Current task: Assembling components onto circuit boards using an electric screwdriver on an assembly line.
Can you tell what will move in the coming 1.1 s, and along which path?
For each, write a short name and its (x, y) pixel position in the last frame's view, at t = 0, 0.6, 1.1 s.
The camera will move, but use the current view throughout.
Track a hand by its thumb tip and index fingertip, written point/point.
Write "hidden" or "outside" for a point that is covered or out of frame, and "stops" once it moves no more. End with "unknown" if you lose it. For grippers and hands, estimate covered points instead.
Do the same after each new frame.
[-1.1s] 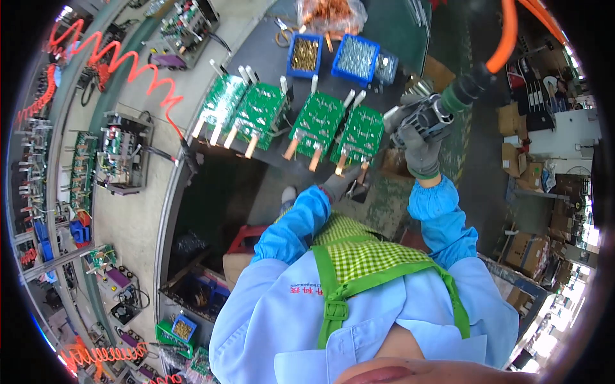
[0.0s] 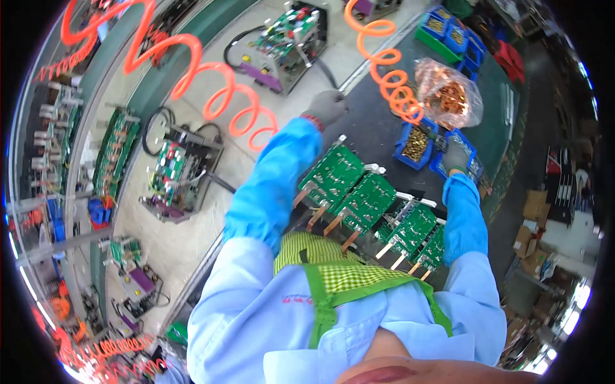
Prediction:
left hand: (344, 103)/(342, 103) (366, 127)/(375, 119) (367, 169)/(373, 149)
right hand: (448, 151)/(450, 137) (446, 160)/(452, 147) (439, 161)/(440, 139)

